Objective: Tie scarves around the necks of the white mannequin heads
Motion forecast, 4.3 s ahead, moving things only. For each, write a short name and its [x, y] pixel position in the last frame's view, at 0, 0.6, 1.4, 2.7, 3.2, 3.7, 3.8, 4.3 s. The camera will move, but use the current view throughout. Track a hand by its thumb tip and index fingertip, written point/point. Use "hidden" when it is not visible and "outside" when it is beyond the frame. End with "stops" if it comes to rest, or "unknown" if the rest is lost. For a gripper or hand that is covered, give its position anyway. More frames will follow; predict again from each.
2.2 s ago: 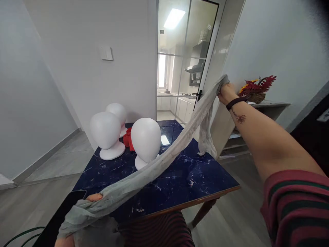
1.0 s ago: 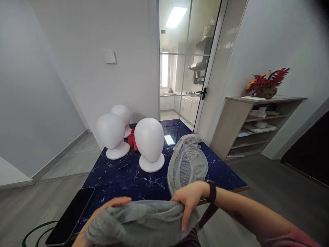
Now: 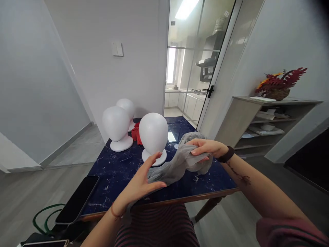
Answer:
sheer gray scarf: [177, 165] [172, 148] [176, 140] [168, 174] [168, 179] [167, 178] [169, 178] [198, 140]
left hand: [163, 184]/[161, 155] [134, 190]/[144, 197] [129, 133]/[132, 126] [155, 164]/[159, 161] unknown
right hand: [191, 154]/[190, 156] [205, 104]/[206, 112] [179, 117]/[182, 118] [156, 196]/[156, 197] [139, 204]/[136, 198] [137, 211]/[134, 208] [159, 218]/[151, 216] [255, 103]/[237, 102]

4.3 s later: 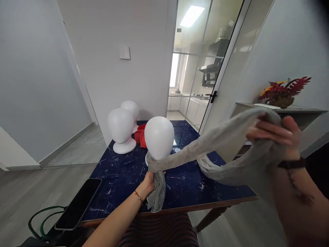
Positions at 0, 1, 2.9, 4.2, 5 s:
sheer gray scarf: [206, 145] [169, 175] [168, 181] [162, 182] [157, 181]
right hand: [268, 111]/[250, 108] [185, 123]/[183, 124] unknown

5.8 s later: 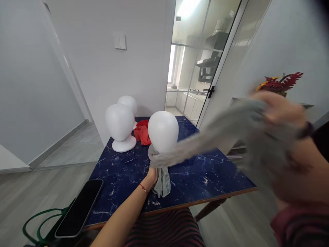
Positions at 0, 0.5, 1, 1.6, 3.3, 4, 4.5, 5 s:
sheer gray scarf: [188, 150] [162, 168] [164, 166] [168, 176] [164, 178] [165, 172] [167, 167] [168, 171]
right hand: [259, 92]/[234, 119] [161, 102]/[162, 103] unknown

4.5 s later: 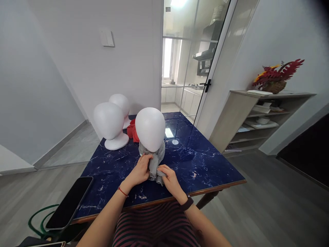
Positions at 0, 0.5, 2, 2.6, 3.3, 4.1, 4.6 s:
left hand: [147, 169]/[155, 158] [151, 165]/[155, 156] [149, 165]/[155, 157] [149, 165]/[152, 154] [152, 163]/[146, 161] [151, 161]/[152, 159] [151, 163]/[150, 161]
right hand: [163, 175]/[155, 173] [164, 165]/[161, 163] [159, 156]/[157, 156] [156, 161]/[154, 157] [157, 161]/[157, 159] [162, 156]/[163, 154] [163, 155]/[165, 153]

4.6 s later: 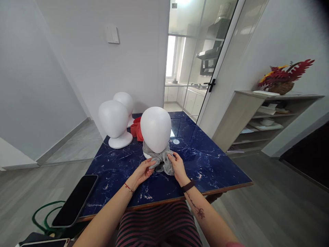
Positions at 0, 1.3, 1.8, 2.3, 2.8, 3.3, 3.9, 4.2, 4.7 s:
left hand: [156, 162]/[155, 160] [148, 156]/[149, 158] [142, 156]/[140, 156] [150, 162]/[147, 164] [150, 159]/[147, 162] [154, 165]/[154, 161] [153, 166]/[153, 163] [157, 167]/[154, 162] [156, 165]/[152, 162]
right hand: [168, 154]/[169, 152] [171, 154]/[171, 151] [176, 152]/[173, 150] [175, 151]/[173, 150] [172, 153]/[172, 150] [172, 153]/[171, 150] [165, 160]/[164, 148] [166, 158]/[164, 151] [168, 156]/[166, 150]

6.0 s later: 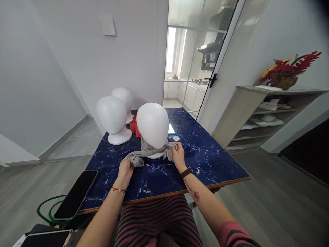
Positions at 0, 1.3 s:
sheer gray scarf: [153, 151] [158, 170]
left hand: [135, 157]/[134, 154] [155, 160]/[156, 159]
right hand: [172, 145]/[171, 145] [155, 164]/[159, 167]

